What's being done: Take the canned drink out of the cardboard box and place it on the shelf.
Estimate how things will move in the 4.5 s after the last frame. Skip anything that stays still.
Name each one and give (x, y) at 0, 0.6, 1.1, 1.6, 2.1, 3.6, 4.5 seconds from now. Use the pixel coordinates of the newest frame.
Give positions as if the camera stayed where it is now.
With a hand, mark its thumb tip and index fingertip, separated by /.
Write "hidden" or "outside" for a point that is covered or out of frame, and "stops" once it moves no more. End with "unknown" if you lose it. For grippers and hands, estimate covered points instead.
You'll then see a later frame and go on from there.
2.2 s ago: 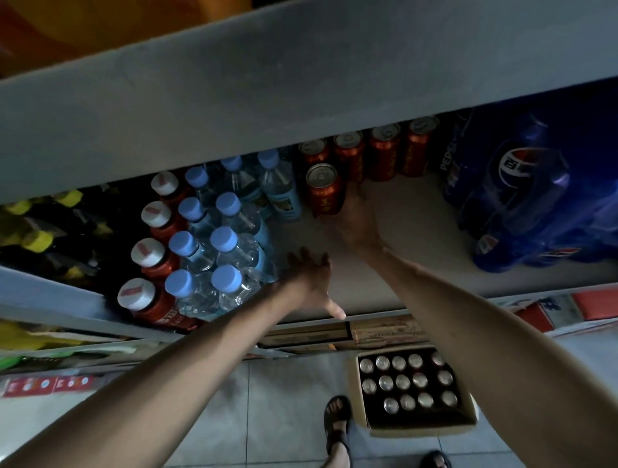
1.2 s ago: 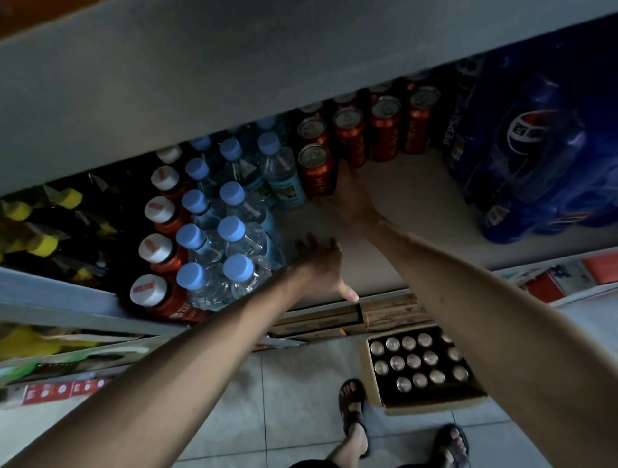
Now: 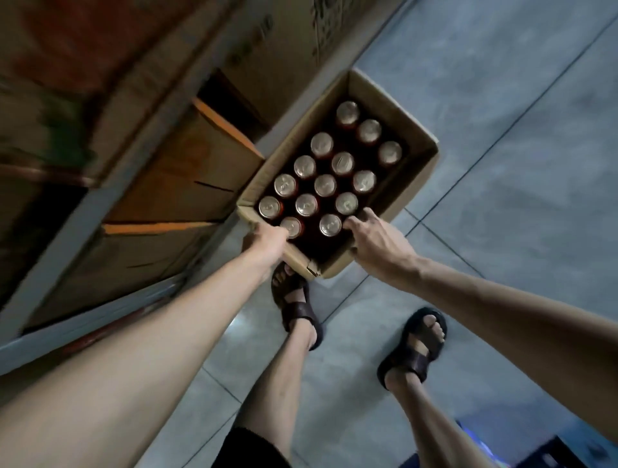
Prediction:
left hand: (287, 235)/(274, 235) (285, 232)/(260, 225) (316, 255)/(317, 195) unknown
right hand: (355, 243)/(347, 223) (331, 231)/(324, 213) (351, 249)/(341, 201) unknown

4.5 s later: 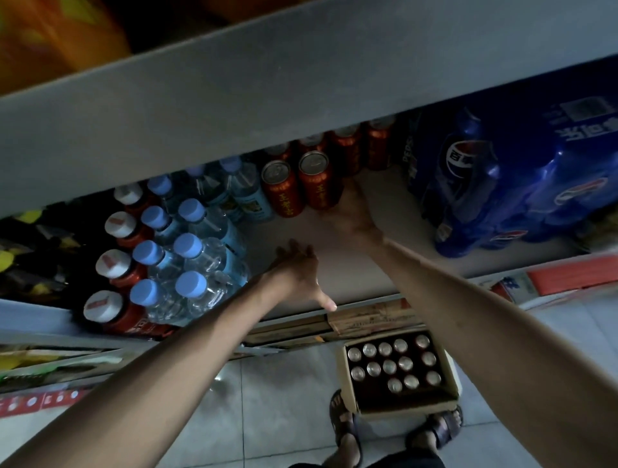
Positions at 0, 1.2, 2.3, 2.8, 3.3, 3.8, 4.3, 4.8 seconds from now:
red drink can: (395, 385) (395, 385) (419, 389) (535, 403) (575, 390) (388, 250) (360, 176) (351, 173)
left hand: (335, 307)/(307, 244) (371, 390)/(361, 374) (404, 408)/(409, 367) (538, 438)/(525, 396) outside/(563, 384) (398, 279)/(376, 249) (344, 311)/(316, 240) (343, 310)/(317, 238)
right hand: (318, 209)/(330, 184) (410, 400)/(417, 390) (425, 392)/(428, 392) (567, 395)/(549, 389) outside/(574, 334) (371, 268)/(373, 248) (351, 204)/(358, 163) (341, 198)/(356, 160)

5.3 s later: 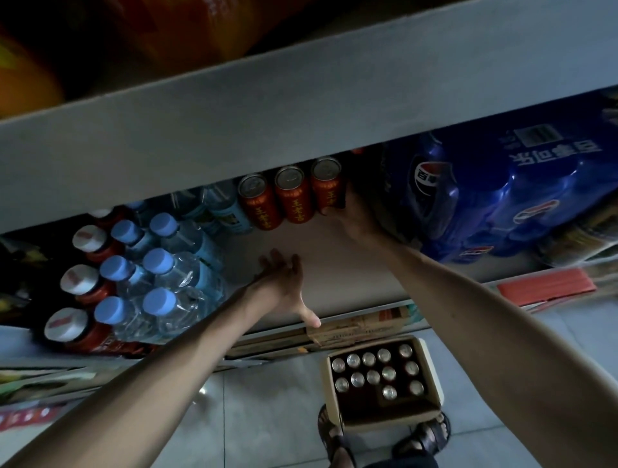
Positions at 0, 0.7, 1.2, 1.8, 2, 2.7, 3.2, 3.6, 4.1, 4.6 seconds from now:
red drink can: (357, 379) (357, 379) (357, 379) (357, 379) (356, 381) (370, 391) (441, 418) (528, 464) (403, 321) (358, 291)
left hand: (319, 323)/(294, 252) (323, 329)/(305, 269) (375, 388)/(378, 374) (341, 391)/(336, 384) (337, 383)/(335, 378) (344, 405)/(344, 378) (449, 459)/(453, 410) outside/(550, 462) (418, 367)/(390, 303) (371, 324)/(366, 293)
right hand: (323, 215)/(336, 176) (358, 275)/(366, 251) (435, 404)/(431, 393) (358, 403)/(358, 376) (357, 384)/(353, 371) (367, 395)/(377, 376) (449, 410)/(442, 381) (579, 461)/(516, 357) (395, 308)/(400, 288) (356, 283)/(359, 254)

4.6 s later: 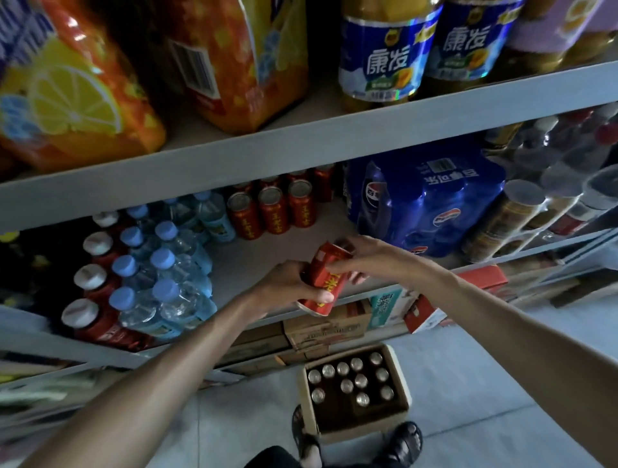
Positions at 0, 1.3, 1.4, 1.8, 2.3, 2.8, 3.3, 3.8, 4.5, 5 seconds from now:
red drink can: (325, 278) (327, 212) (329, 214) (329, 207) (329, 202) stops
left hand: (334, 299)/(331, 280) (290, 313)/(273, 258) (290, 313)/(272, 265) (289, 315)/(273, 259) (289, 315)/(273, 259) (289, 315)/(274, 258) (288, 315)/(273, 262) (338, 372)/(340, 362) (319, 399)/(312, 394) (323, 396)/(317, 391)
right hand: (323, 270)/(326, 251) (327, 218)/(342, 197) (326, 239)/(346, 221) (343, 229)/(357, 220) (310, 242)/(338, 217) (307, 238)/(337, 209) (330, 266)/(327, 248) (387, 374)/(380, 371) (350, 408)/(358, 400) (345, 392)/(346, 381)

